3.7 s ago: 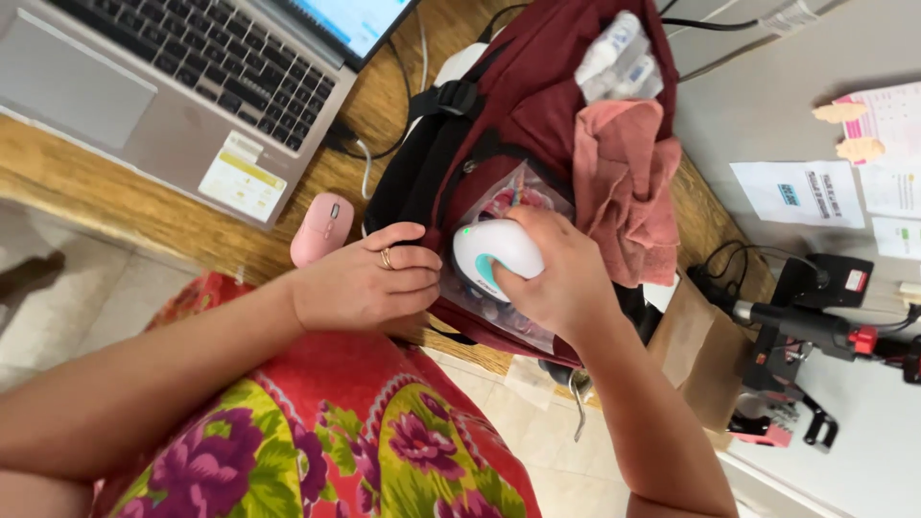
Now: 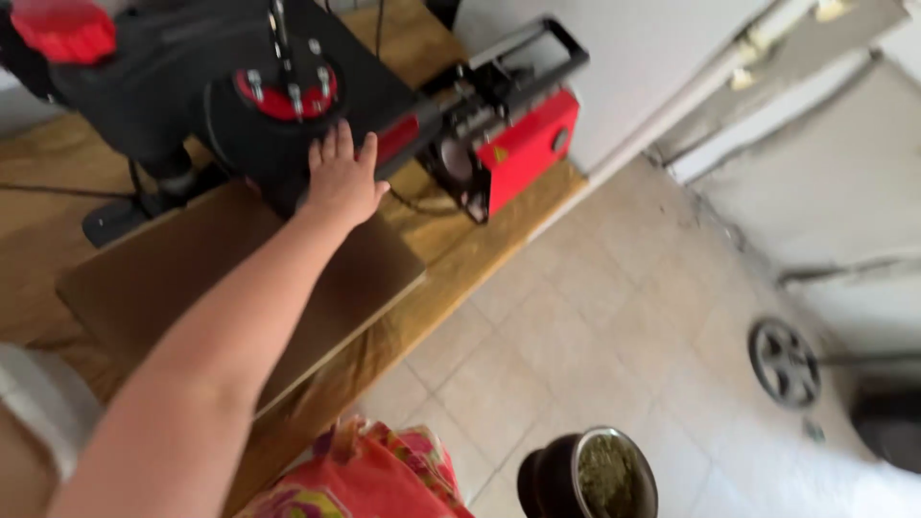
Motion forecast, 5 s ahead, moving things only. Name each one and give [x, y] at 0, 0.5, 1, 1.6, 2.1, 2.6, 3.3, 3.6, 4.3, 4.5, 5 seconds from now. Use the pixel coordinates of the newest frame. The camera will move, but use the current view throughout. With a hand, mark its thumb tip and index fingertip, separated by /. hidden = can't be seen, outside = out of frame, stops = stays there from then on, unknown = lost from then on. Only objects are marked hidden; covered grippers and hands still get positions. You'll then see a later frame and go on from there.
black and red swing-arm heat press: [285, 94] [327, 129] [237, 268] [238, 270] [56, 351] stops
dark mate cup with metal straw: hidden [584, 214] [500, 219] [463, 234] [347, 217] hidden hidden hidden hidden hidden hidden
left hand: [386, 185]/[369, 135] [335, 199]/[316, 203] [129, 374]/[65, 346] [143, 384]/[78, 355] [160, 497]/[69, 505] outside unknown

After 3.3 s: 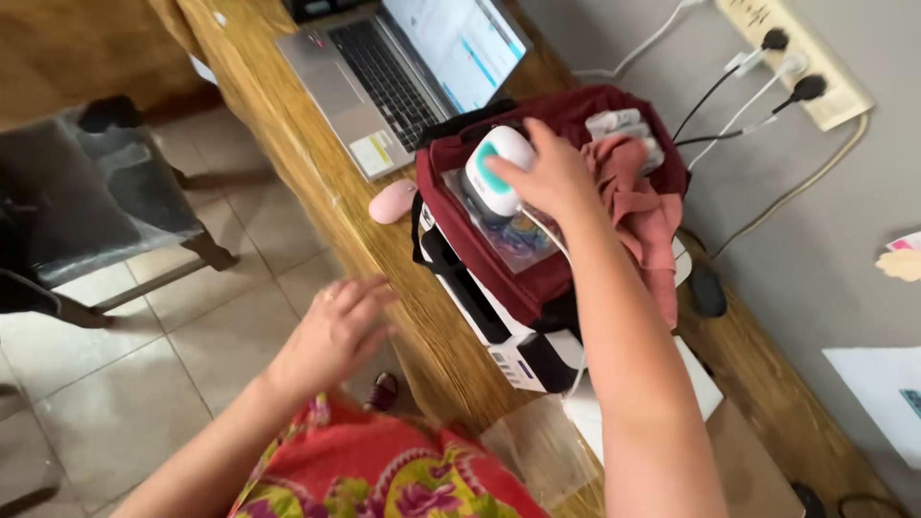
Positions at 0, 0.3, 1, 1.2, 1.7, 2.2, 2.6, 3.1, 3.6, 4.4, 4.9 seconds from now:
white and teal mini iron: [499, 168] [542, 127] [471, 113] [466, 116] [461, 113] [459, 112] [470, 114] [469, 113] [464, 117] [872, 257] [734, 288]
left hand: [394, 340]/[396, 307] [402, 218]/[411, 197] [417, 164]/[434, 170] [419, 166]/[433, 171] [419, 165]/[431, 173] [419, 165]/[431, 172] [420, 167]/[432, 172] [421, 169]/[433, 175] [422, 168]/[434, 170] [434, 205]/[453, 183] unknown
right hand: [489, 181]/[520, 144] [537, 159]/[579, 123] [481, 164]/[509, 145] [480, 167]/[504, 145] [476, 164]/[498, 140] [473, 168]/[489, 140] [484, 164]/[501, 136] [480, 160]/[497, 133] [470, 161]/[490, 134] [866, 275]/outside [733, 294]/[756, 287]

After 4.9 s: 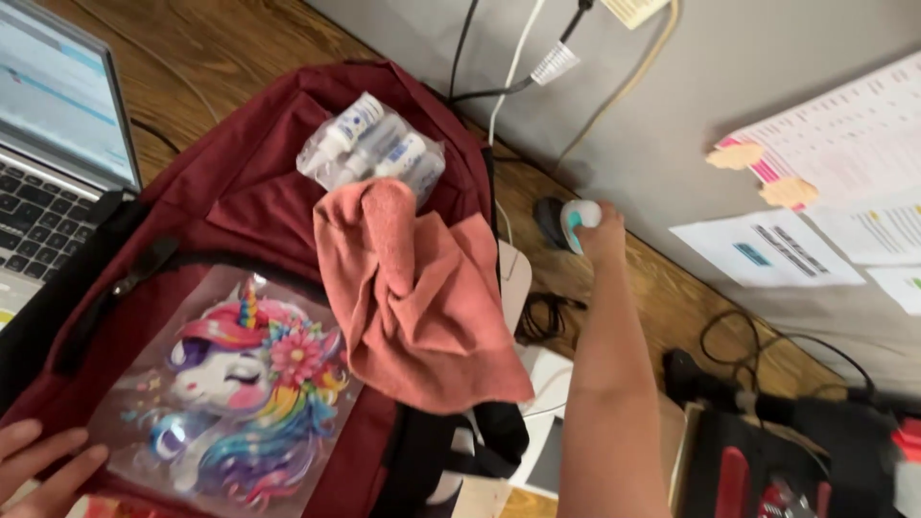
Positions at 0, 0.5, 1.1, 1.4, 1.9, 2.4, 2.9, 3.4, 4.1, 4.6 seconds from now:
salmon pink cloth: [417, 298] [417, 298] [404, 252] [289, 298] [249, 307] [271, 311] [297, 296] [251, 318] [287, 309] [289, 300]
right hand: [577, 224]/[596, 202] [563, 213]/[596, 177] [323, 304]/[373, 288] [188, 396]/[198, 365] [146, 382]/[111, 372] [174, 391]/[151, 378] [207, 392]/[198, 382] [156, 398]/[136, 399] [198, 390]/[181, 384] [213, 407]/[203, 398]

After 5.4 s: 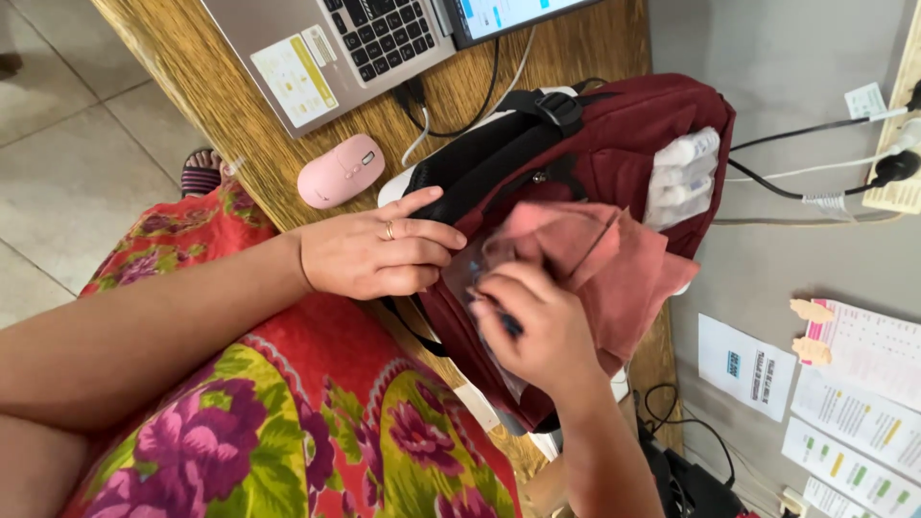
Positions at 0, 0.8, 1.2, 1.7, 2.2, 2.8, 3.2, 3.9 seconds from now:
salmon pink cloth: [604, 270] [604, 270] [604, 270] [604, 270] [604, 270] [603, 250] [602, 247] [601, 241]
clear unicorn transfer film: [486, 302] [487, 316] [492, 320] [494, 318] [498, 319] [497, 302] stops
left hand: [435, 287]/[440, 278] [431, 289]/[438, 274] [431, 288]/[437, 273] [431, 288]/[437, 273] [433, 287]/[440, 273] [444, 279]/[471, 274] stops
right hand: [484, 299]/[475, 281] [495, 284]/[479, 278] [507, 288]/[498, 283] [521, 294]/[510, 289] [523, 291]/[522, 282] [501, 256]/[485, 242] stops

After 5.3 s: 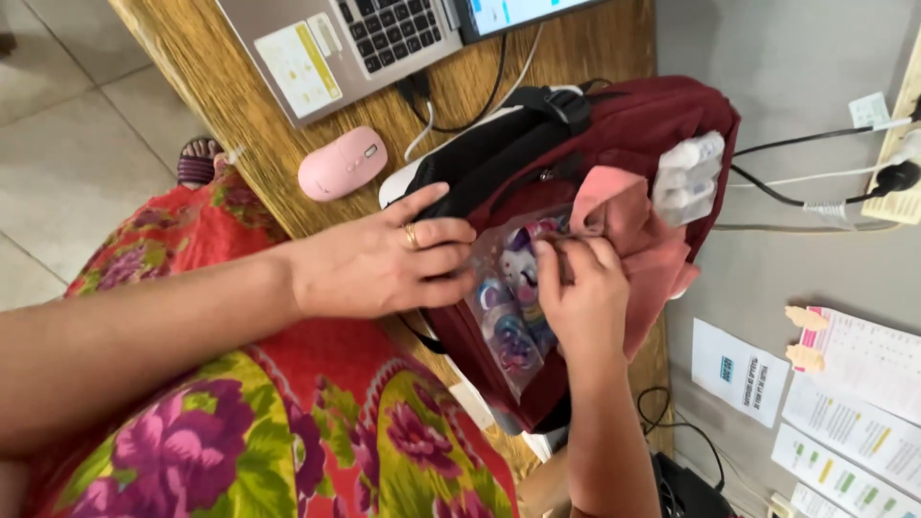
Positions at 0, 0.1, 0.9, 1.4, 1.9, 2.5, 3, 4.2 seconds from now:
white and teal mini iron: hidden hidden hidden hidden hidden [669, 272] [694, 303] [544, 289]
salmon pink cloth: [633, 248] [630, 250] [623, 255] [623, 255] [623, 255] [623, 255] [637, 290] [618, 227]
clear unicorn transfer film: [514, 299] [514, 299] [508, 307] [508, 309] [511, 331] stops
left hand: [452, 291]/[466, 284] [453, 302]/[467, 285] [450, 297]/[468, 286] [451, 297]/[468, 287] [460, 311]/[479, 287] [457, 321]/[493, 282] [534, 326]/[521, 280] [451, 292]/[450, 280]
right hand: [537, 247]/[548, 243] [528, 240]/[542, 242] [525, 245]/[510, 244] [527, 247]/[511, 244] [538, 269]/[548, 248] [657, 281]/[695, 280] [698, 301]/[727, 311] [534, 289]/[570, 250]

